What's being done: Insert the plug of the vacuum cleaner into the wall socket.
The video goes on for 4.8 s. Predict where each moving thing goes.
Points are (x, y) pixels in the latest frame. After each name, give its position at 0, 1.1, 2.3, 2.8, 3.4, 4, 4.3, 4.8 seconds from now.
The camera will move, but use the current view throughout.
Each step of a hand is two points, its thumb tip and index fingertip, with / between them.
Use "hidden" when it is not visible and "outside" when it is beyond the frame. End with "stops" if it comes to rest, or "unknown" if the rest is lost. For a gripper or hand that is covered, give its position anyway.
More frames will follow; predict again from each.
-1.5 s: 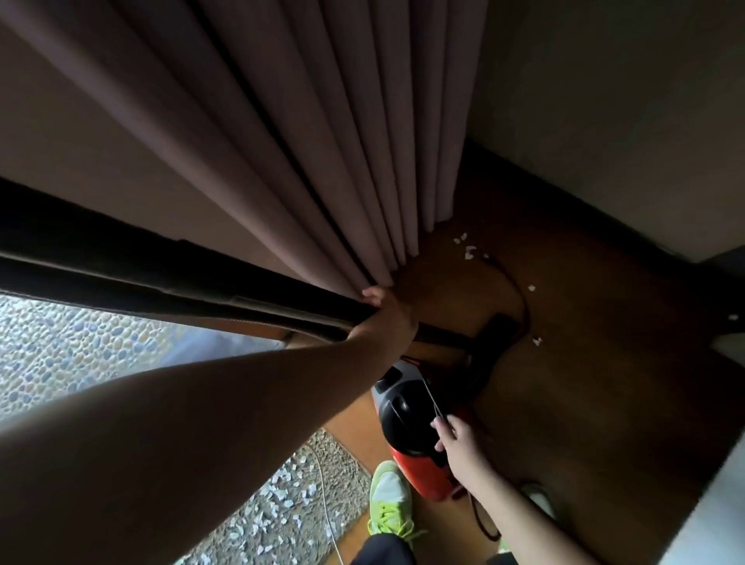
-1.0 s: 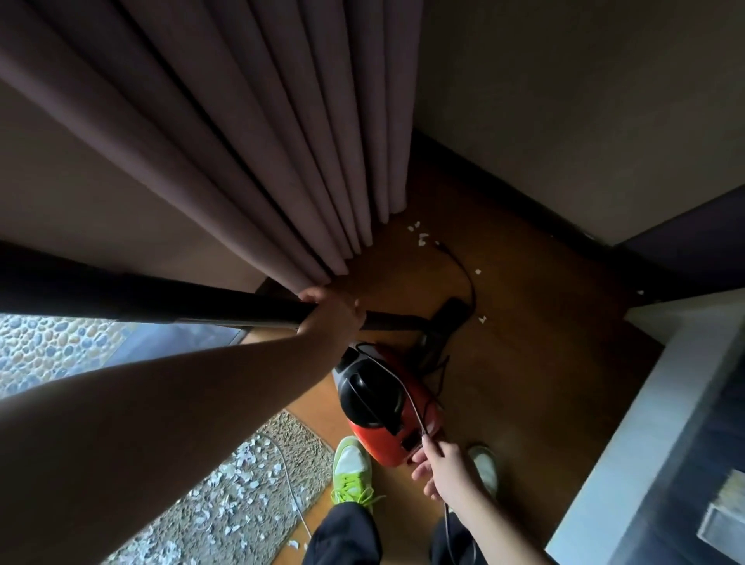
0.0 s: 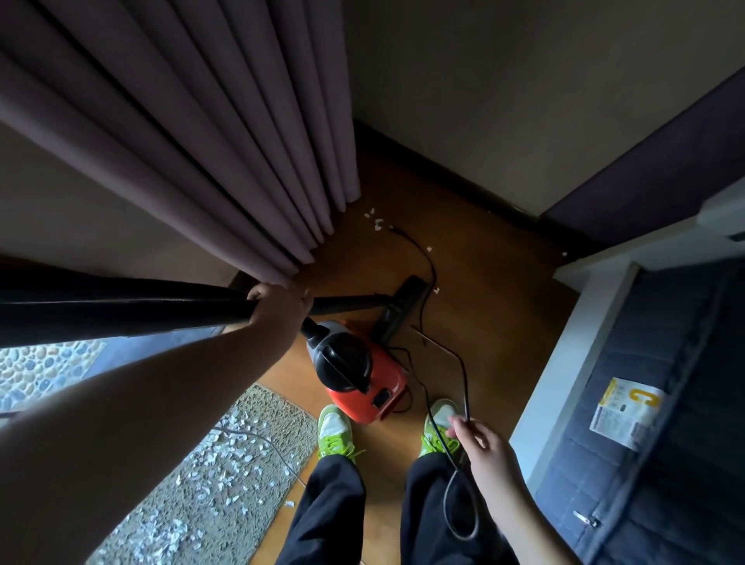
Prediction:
black power cord with plug: (397, 231) (437, 281) (680, 304) hidden hidden hidden hidden hidden
black vacuum wand with hose and floor nozzle: (239, 306) (264, 332) (406, 257) stops
left hand: (287, 305)/(309, 277) (337, 340)/(335, 327) (436, 521)/(429, 511) unknown
right hand: (455, 420)/(444, 438) (448, 399)/(412, 366) outside unknown

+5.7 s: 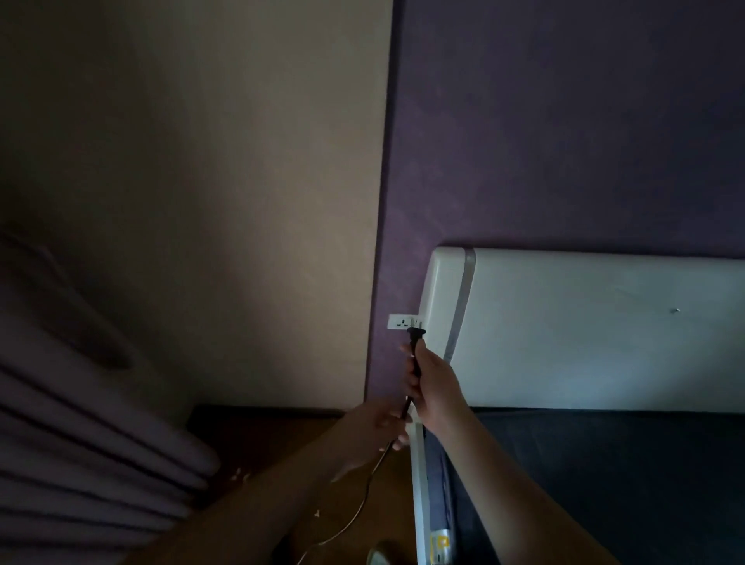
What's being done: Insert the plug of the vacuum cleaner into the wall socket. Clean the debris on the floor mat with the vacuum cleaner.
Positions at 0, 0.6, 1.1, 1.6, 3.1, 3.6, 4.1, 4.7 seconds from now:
black power cord with plug: (416, 337) (405, 331) (402, 329) (403, 331) (403, 328) (403, 328) (403, 328) hidden
left hand: (402, 420)/(409, 426) (375, 397)/(379, 405) (374, 392)/(381, 400) (378, 404)/(385, 408) (349, 385)/(351, 390) (271, 456)/(272, 447) outside outside
right hand: (418, 344)/(397, 353) (399, 339)/(395, 346) (395, 348)/(401, 340) (395, 351)/(401, 340) (380, 354)/(375, 346) (303, 402)/(294, 393) outside outside

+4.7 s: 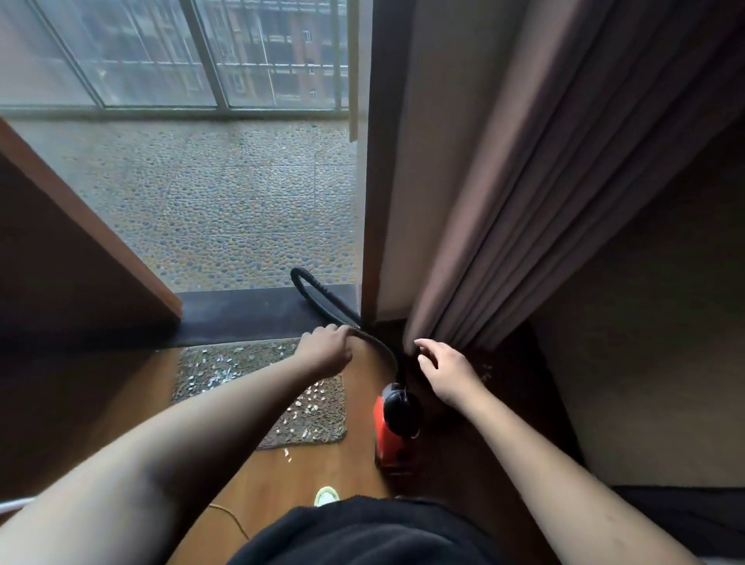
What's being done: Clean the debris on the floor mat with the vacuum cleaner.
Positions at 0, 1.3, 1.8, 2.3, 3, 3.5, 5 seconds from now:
black vacuum wand with hose and floor nozzle: (343, 309) (343, 309) (343, 309) (343, 309) (340, 306) (339, 308) (341, 384)
left hand: (348, 347)/(350, 329) (261, 295)/(264, 272) (301, 303)/(305, 281) (320, 301)/(322, 283) (311, 318)/(312, 301) (310, 318)/(313, 301) (275, 362)/(282, 356)
right hand: (421, 357)/(416, 342) (330, 318)/(331, 311) (348, 298)/(351, 287) (352, 314)/(352, 307) (345, 317)/(344, 304) (342, 317)/(343, 309) (362, 395)/(392, 406)

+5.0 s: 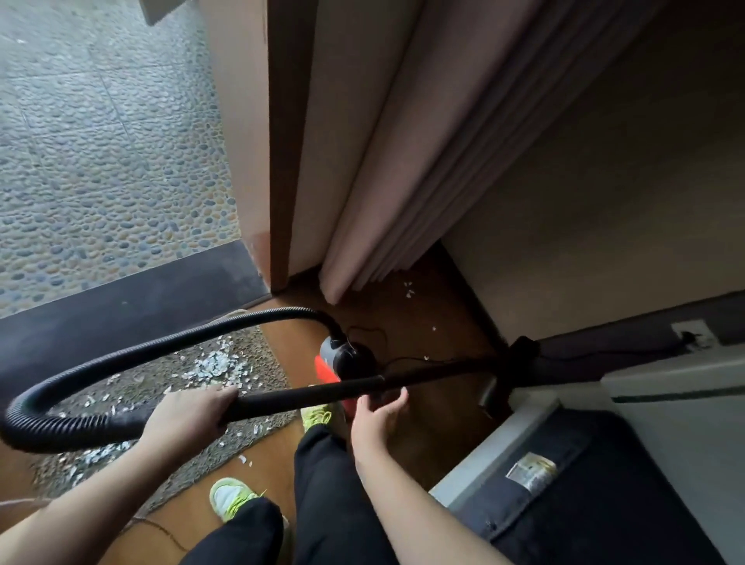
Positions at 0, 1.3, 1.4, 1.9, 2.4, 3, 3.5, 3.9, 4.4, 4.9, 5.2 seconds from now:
black vacuum wand with hose and floor nozzle: (332, 391) (397, 213) (397, 203) (256, 25) hidden outside (29, 475) (145, 478) (192, 465) (150, 475) (149, 492)
red and black vacuum canister: (346, 366) (346, 366) (346, 366) (346, 366) (346, 366) (346, 366) (346, 366) (360, 416) (374, 494) stops
left hand: (232, 408)/(235, 394) (268, 389)/(255, 387) (269, 383)/(248, 387) (201, 384)/(200, 357) outside (28, 513)/(31, 531) (134, 458)/(136, 479) (217, 443)/(206, 449) (254, 434)/(243, 440) (235, 448)/(231, 455) (232, 457)/(229, 461)
right hand: (361, 393)/(394, 386) (291, 305)/(305, 304) (274, 307)/(297, 314) (103, 371)/(147, 344) outside outside/(128, 544) outside (395, 546)/(403, 538) (402, 527)/(412, 520) (368, 534)/(384, 528) (365, 549)/(383, 545)

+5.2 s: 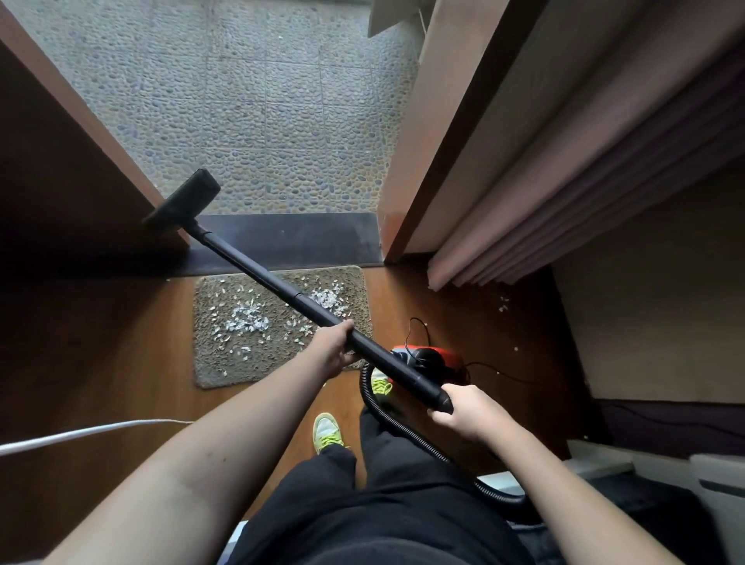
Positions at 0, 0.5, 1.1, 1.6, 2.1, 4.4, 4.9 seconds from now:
black vacuum wand with hose and floor nozzle: (314, 311) (323, 303) (327, 320) (372, 349) (402, 351) hidden hidden
left hand: (357, 324)/(352, 327) (362, 314)/(359, 319) (369, 330)/(364, 337) (402, 352)/(395, 363) (422, 356)/(420, 364) unknown
right hand: (429, 412)/(445, 411) (426, 406)/(436, 404) (431, 413)/(433, 399) (457, 415)/(474, 412) (463, 400)/(474, 396) unknown

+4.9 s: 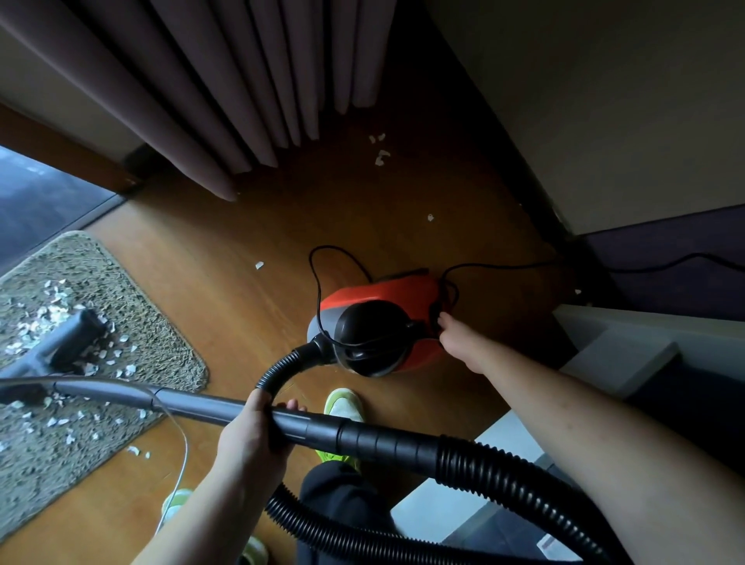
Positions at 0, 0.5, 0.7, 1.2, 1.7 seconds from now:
black vacuum wand with hose and floor nozzle: hidden (200, 407) (192, 405) (195, 416) (114, 483)

